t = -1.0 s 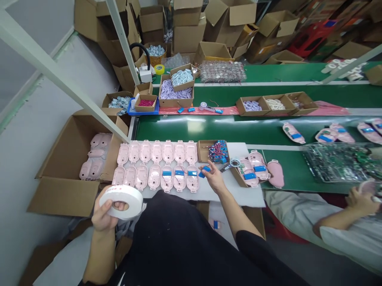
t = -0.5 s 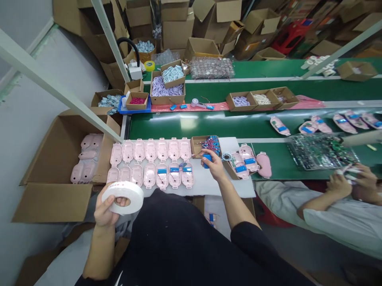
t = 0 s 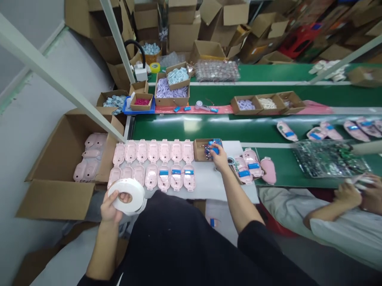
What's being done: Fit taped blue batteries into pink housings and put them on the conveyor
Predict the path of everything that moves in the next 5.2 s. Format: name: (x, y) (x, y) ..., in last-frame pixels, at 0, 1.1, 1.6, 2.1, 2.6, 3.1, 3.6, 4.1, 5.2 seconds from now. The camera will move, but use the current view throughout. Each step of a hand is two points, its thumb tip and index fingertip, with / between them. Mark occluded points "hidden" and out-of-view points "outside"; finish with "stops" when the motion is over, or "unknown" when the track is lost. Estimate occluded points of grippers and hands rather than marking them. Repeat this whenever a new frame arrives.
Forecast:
white tape roll: (127, 196) (157, 192) (156, 194) (149, 195) (149, 194) (140, 190) (97, 203) (82, 209) (113, 190)
blue battery with wires: (214, 149) (173, 185) (172, 185) (172, 184) (166, 187) (164, 173) (164, 161) (152, 172) (152, 169)
blue battery with wires: hidden hidden (192, 164) hidden hidden hidden hidden (169, 162) (170, 162)
left hand: (120, 189)/(122, 190) (159, 189)/(158, 183) (155, 192)/(156, 185) (147, 193)/(149, 187) (149, 192)/(149, 185) (142, 190)/(142, 186) (89, 198)/(91, 198) (75, 205)/(78, 207) (111, 184)/(113, 183)
right hand: (212, 148)/(213, 144) (174, 196)/(169, 171) (173, 198)/(167, 173) (174, 196)/(168, 172) (167, 198)/(161, 175) (160, 182)/(166, 160) (162, 168)/(165, 154) (155, 174)/(151, 170) (155, 173)/(152, 168)

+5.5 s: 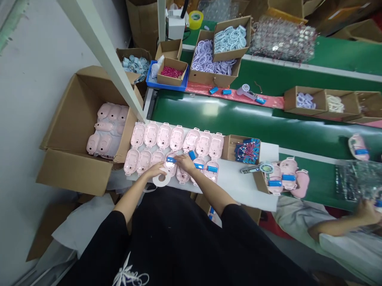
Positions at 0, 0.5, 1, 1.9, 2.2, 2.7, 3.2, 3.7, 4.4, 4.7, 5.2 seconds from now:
white tape roll: (162, 177) (163, 179) (167, 178) (163, 185) (164, 186) (159, 182) (145, 175) (160, 185) (165, 186) (165, 186) (160, 182)
blue battery with wires: (192, 155) (192, 155) (192, 154) (179, 175) (175, 176) (177, 181) (179, 182) (177, 178) (176, 180) (176, 181) (171, 178)
left hand: (167, 174)/(166, 171) (169, 180)/(169, 176) (172, 176)/(171, 173) (165, 181)/(163, 177) (166, 183)/(165, 178) (157, 180)/(155, 175) (140, 178)/(142, 172) (160, 179)/(160, 178) (168, 179)/(166, 180) (167, 178)/(166, 179) (161, 174)/(160, 176)
right hand: (175, 163)/(173, 159) (174, 163)/(173, 160) (190, 155)/(192, 151) (178, 178)/(175, 169) (174, 182)/(171, 173) (176, 185)/(174, 179) (176, 188)/(175, 184) (175, 183)/(173, 174) (175, 186)/(172, 177) (174, 184)/(172, 176) (169, 177)/(168, 174)

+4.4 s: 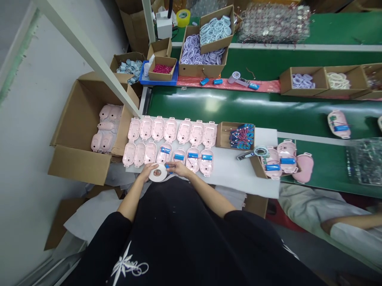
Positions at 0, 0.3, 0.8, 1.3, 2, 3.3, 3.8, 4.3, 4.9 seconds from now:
white tape roll: (158, 172) (158, 172) (153, 169) (129, 174) (124, 179) (121, 148) (118, 174) (113, 213) (172, 173)
blue battery with wires: (168, 167) (168, 167) (163, 165) (155, 151) stops
blue battery with wires: hidden hidden hidden hidden hidden hidden hidden (234, 124) (207, 162)
left hand: (160, 166)/(159, 168) (159, 165)/(159, 167) (154, 161)/(153, 164) (127, 166)/(129, 168) (123, 172)/(126, 175) (110, 150)/(115, 147) unknown
right hand: (167, 172)/(165, 165) (166, 170)/(165, 164) (162, 164)/(162, 163) (153, 151)/(155, 149) (153, 152)/(154, 148) (157, 181)/(155, 183) (234, 129)/(238, 126) (238, 125)/(236, 125) (212, 165)/(211, 153)

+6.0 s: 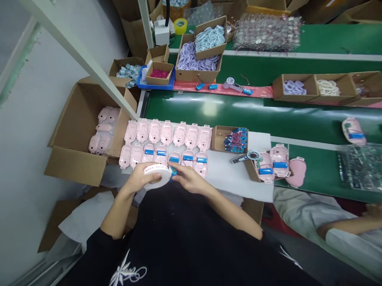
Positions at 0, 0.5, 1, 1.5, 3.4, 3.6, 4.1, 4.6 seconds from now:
white tape roll: (158, 176) (121, 186) (103, 185) (98, 180) (118, 199) (147, 182) (148, 184) (143, 190)
blue battery with wires: (173, 172) (165, 140) (135, 153) stops
blue battery with wires: hidden hidden hidden hidden (228, 126) (196, 152) (165, 176) (180, 159)
left hand: (162, 176)/(162, 170) (122, 179)/(123, 180) (102, 179)/(106, 181) (99, 174)/(100, 178) (111, 191)/(118, 192) (146, 183)/(147, 176) (151, 183)/(153, 177) (141, 188)/(146, 184)
right hand: (171, 179)/(165, 164) (163, 140)/(166, 136) (136, 156)/(137, 152) (136, 156)/(136, 153) (231, 129)/(231, 129) (200, 149)/(198, 150) (170, 176)/(170, 173) (184, 162)/(182, 153)

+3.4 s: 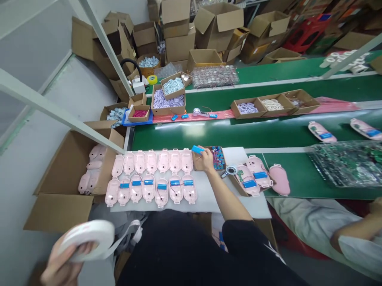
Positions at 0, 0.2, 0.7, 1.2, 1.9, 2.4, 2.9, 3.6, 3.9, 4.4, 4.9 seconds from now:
white tape roll: (87, 241) (121, 217) (123, 218) (119, 226) (117, 227) (99, 226) (86, 225) (74, 232) (75, 228) (78, 223) (79, 227)
blue battery with wires: (198, 149) (170, 178) (137, 207) (151, 188) (133, 216) (114, 215) (126, 173) (117, 185) (114, 188) stops
left hand: (80, 232)/(89, 232) (118, 218)/(123, 211) (125, 217)/(130, 210) (115, 225)/(123, 219) (115, 225)/(123, 220) (99, 221)/(107, 218) (85, 219)/(89, 220) (72, 225)/(78, 227) (74, 221)/(80, 222) (77, 216)/(82, 217) (78, 220)/(83, 220)
right hand: (201, 151)/(201, 151) (173, 174)/(173, 175) (142, 207)/(143, 204) (154, 191)/(155, 182) (131, 231)/(134, 210) (112, 229)/(114, 216) (118, 180)/(125, 176) unknown

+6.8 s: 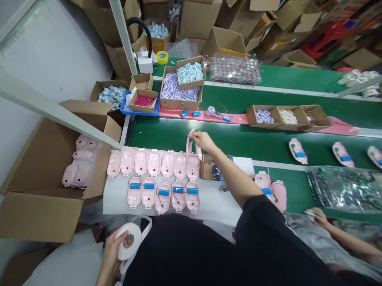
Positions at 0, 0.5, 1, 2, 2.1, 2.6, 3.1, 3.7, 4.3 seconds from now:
white tape roll: (127, 241) (131, 255) (129, 253) (121, 240) (114, 244) (109, 249) (126, 263) (120, 252) (122, 263)
pink plastic housing: (189, 145) (192, 137) stops
pink plastic housing: (198, 149) (205, 140) (208, 133) (204, 137) stops
pink housing with blue battery: (178, 195) (178, 195) (178, 195) (178, 195) (178, 196) (181, 194) (179, 138) stops
pink housing with blue battery: (163, 199) (163, 199) (163, 199) (163, 199) (163, 199) (163, 199) (163, 199) (166, 199) (171, 137)
left hand: (128, 230)/(127, 230) (131, 241)/(129, 245) (128, 243)/(127, 244) (123, 231)/(123, 228) (116, 237)/(117, 231) (111, 240)/(112, 239) (124, 253)/(123, 254) (120, 240)/(120, 240) (120, 253)/(121, 255)
right hand: (188, 136)/(188, 141) (196, 126)/(197, 125) (195, 121)/(195, 125) (184, 195)/(180, 186) (182, 194)/(180, 186) (183, 189)/(183, 181) (182, 136)/(182, 131) (167, 192)/(163, 184) (162, 151)/(163, 144)

